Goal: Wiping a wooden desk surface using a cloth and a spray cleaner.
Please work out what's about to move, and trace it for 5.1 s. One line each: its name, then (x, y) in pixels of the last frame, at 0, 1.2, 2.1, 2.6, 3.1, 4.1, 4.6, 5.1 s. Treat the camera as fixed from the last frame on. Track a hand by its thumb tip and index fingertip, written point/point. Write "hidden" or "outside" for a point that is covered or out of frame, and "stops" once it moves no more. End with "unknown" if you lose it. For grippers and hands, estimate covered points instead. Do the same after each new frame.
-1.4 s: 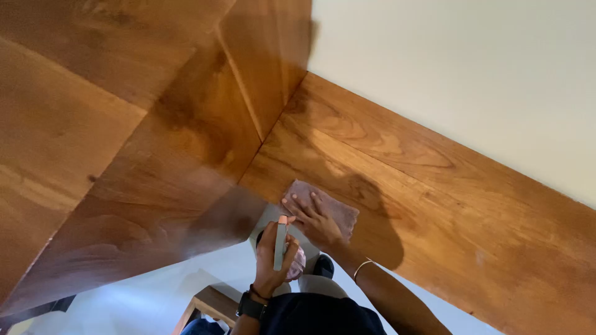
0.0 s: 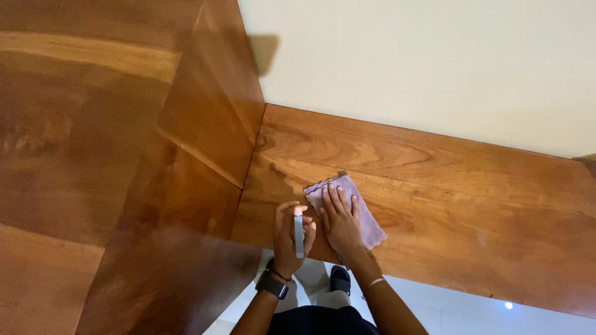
lilac cleaning cloth: (346, 214) (363, 200) (372, 208) (383, 194) (399, 212) (378, 246) (459, 260) (495, 272)
pink spray bottle with grey trigger head: (300, 236) (297, 227) (295, 212) (288, 208) (287, 217) (327, 237) (412, 277) (420, 277)
left hand: (311, 225)/(307, 214) (307, 220)/(307, 198) (303, 203)/(300, 186) (294, 199)/(287, 180) (292, 207)/(277, 187) (337, 226)/(337, 209) (423, 278)/(423, 261) (443, 279)/(427, 264)
right hand: (320, 210)/(321, 190) (338, 190)/(344, 169) (345, 201)/(348, 180) (356, 185)/(359, 165) (374, 202)/(376, 182) (349, 250)/(348, 228) (434, 248)/(433, 227) (509, 262)/(512, 254)

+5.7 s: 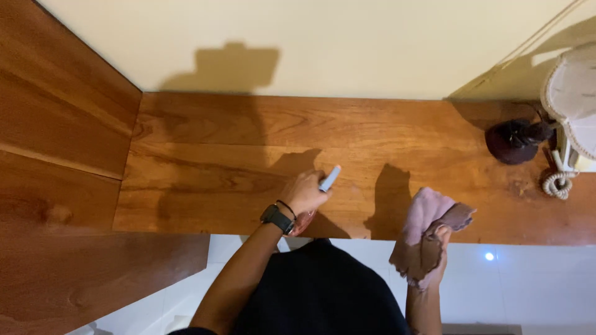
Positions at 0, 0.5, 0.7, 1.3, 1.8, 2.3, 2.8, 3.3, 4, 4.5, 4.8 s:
lilac cleaning cloth: (427, 233) (440, 231) (368, 207) (373, 179) (372, 186) (346, 193) (349, 183) (339, 183) (306, 184) (312, 172) (293, 178)
pink spray bottle with grey trigger head: (312, 197) (289, 195) (261, 181) (247, 178) (248, 180) (248, 174) (245, 177) (233, 177) (213, 180) (205, 183) (213, 177)
left hand: (330, 194)/(324, 188) (303, 194)/(299, 176) (270, 173)/(267, 155) (254, 171)/(254, 155) (255, 173)/(256, 158) (255, 169)/(256, 151) (253, 171)/(253, 154) (245, 169)/(243, 156) (224, 171)/(222, 161) (213, 172)/(212, 158) (218, 169)/(214, 152)
right hand: (437, 238)/(432, 232) (453, 224)/(459, 211) (362, 198)/(358, 184) (336, 172)/(347, 153) (346, 174)/(352, 157) (313, 186)/(323, 163) (317, 172)/(330, 153) (307, 175)/(316, 156) (274, 189)/(276, 170) (277, 163)/(292, 143) (256, 189)/(261, 161)

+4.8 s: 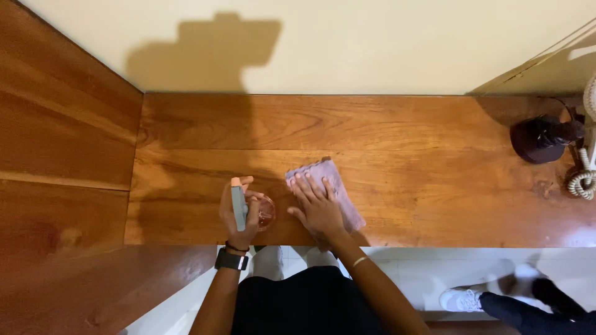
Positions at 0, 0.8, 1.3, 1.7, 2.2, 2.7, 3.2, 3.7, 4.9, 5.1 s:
lilac cleaning cloth: (325, 199) (366, 205) (341, 214) (307, 220) (286, 217) (309, 193) (266, 202) (268, 192) (300, 193) (293, 200)
pink spray bottle with grey trigger head: (249, 208) (263, 219) (216, 216) (191, 218) (189, 220) (174, 217) (164, 214) (153, 214) (199, 204) (208, 201)
left hand: (253, 198)/(249, 182) (267, 209)/(260, 190) (224, 204)/(214, 186) (200, 208)/(198, 191) (197, 210)/(194, 194) (185, 206)/(181, 192) (170, 202)/(165, 184) (158, 203)/(153, 185) (210, 195)/(207, 179) (217, 192)/(213, 175)
right hand: (286, 211)/(291, 181) (332, 213)/(335, 189) (305, 205)/(326, 185) (271, 211)/(295, 190) (253, 226)/(256, 200) (278, 178)/(296, 159) (230, 212)/(231, 185) (229, 194)/(239, 167) (268, 192)/(269, 170) (265, 200)/(261, 183)

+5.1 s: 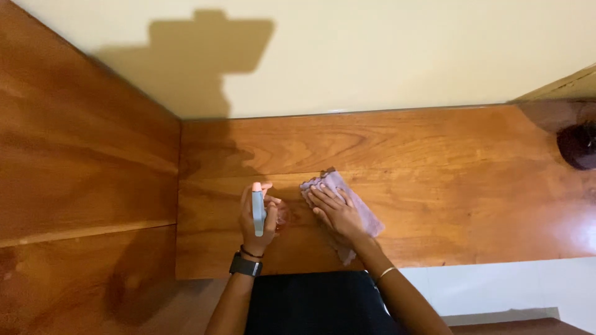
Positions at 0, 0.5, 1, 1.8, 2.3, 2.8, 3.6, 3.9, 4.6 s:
lilac cleaning cloth: (342, 211) (353, 166) (376, 173) (405, 174) (364, 150) (332, 156) (338, 159) (314, 150) (293, 145)
pink spray bottle with grey trigger head: (266, 213) (283, 209) (284, 202) (293, 198) (271, 202) (232, 198) (229, 201) (233, 200) (195, 203)
left hand: (274, 204)/(271, 188) (289, 199)/(285, 182) (293, 194)/(287, 178) (298, 189)/(299, 177) (277, 193)/(280, 178) (236, 190)/(233, 174) (237, 188)/(231, 171) (240, 189)/(236, 171) (200, 193)/(193, 172)
right hand: (313, 211)/(308, 194) (325, 161)/(323, 142) (347, 174)/(341, 154) (376, 162)/(382, 143) (332, 133)/(351, 115) (298, 156)/(307, 132) (309, 144)/(326, 127) (278, 137)/(297, 116) (255, 135)/(268, 113)

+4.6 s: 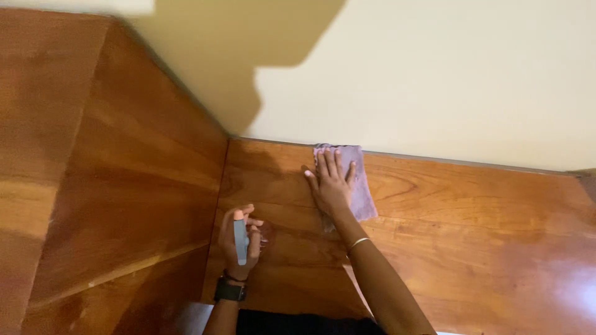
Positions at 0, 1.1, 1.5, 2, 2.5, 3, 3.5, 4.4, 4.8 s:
lilac cleaning cloth: (344, 186) (298, 185) (278, 166) (273, 162) (264, 202) (267, 223) (278, 218) (303, 264) (301, 262)
pink spray bottle with grey trigger head: (249, 238) (241, 251) (227, 268) (220, 271) (218, 280) (215, 303) (215, 322) outside outside
left hand: (254, 229)/(250, 207) (249, 240)/(243, 218) (234, 256)/(225, 233) (228, 259)/(218, 235) (223, 266)/(216, 244) (221, 291)/(210, 265) (222, 308)/(214, 286) outside/(256, 326) outside/(243, 331)
right hand: (307, 173)/(321, 151) (268, 186)/(265, 172) (244, 164)/(242, 148) (237, 161)/(237, 142) (235, 220)/(230, 205) (233, 242)/(230, 216) (244, 235)/(241, 210) (278, 293)/(265, 266) (266, 275)/(266, 244)

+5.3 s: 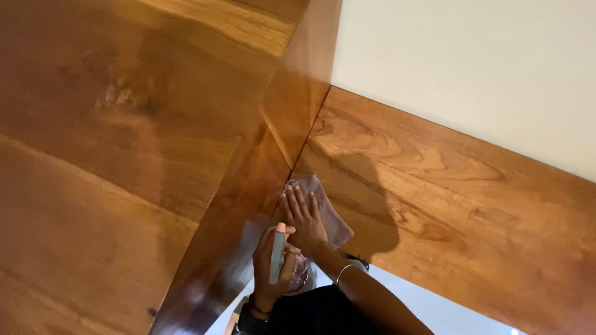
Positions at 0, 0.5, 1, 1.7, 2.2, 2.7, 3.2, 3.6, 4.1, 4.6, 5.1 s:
lilac cleaning cloth: (316, 214) (352, 219) (434, 247) (471, 258) (500, 252) (455, 228) (422, 223) (435, 215) (416, 234) (408, 240) (406, 201)
pink spray bottle with grey trigger head: (284, 262) (305, 254) (351, 262) (394, 267) (411, 260) (374, 238) (342, 239) (341, 240) (342, 238) (334, 232) (322, 230)
left hand: (293, 252)/(294, 229) (315, 247)/(319, 229) (366, 253)/(367, 244) (408, 258)/(405, 253) (426, 252)/(425, 242) (384, 232)/(386, 215) (350, 232)/(353, 216) (350, 230)/(355, 215) (350, 228)/(355, 212) (342, 226)/(345, 209) (330, 220)/(331, 202)
right hand: (284, 227)/(285, 195) (318, 225)/(321, 199) (405, 230)/(417, 211) (449, 237)/(460, 222) (473, 226)/(495, 215) (419, 212)/(438, 191) (401, 208)/(402, 193) (401, 200)/(419, 180) (379, 223)/(394, 200) (369, 236)/(382, 209) (367, 191)/(386, 168)

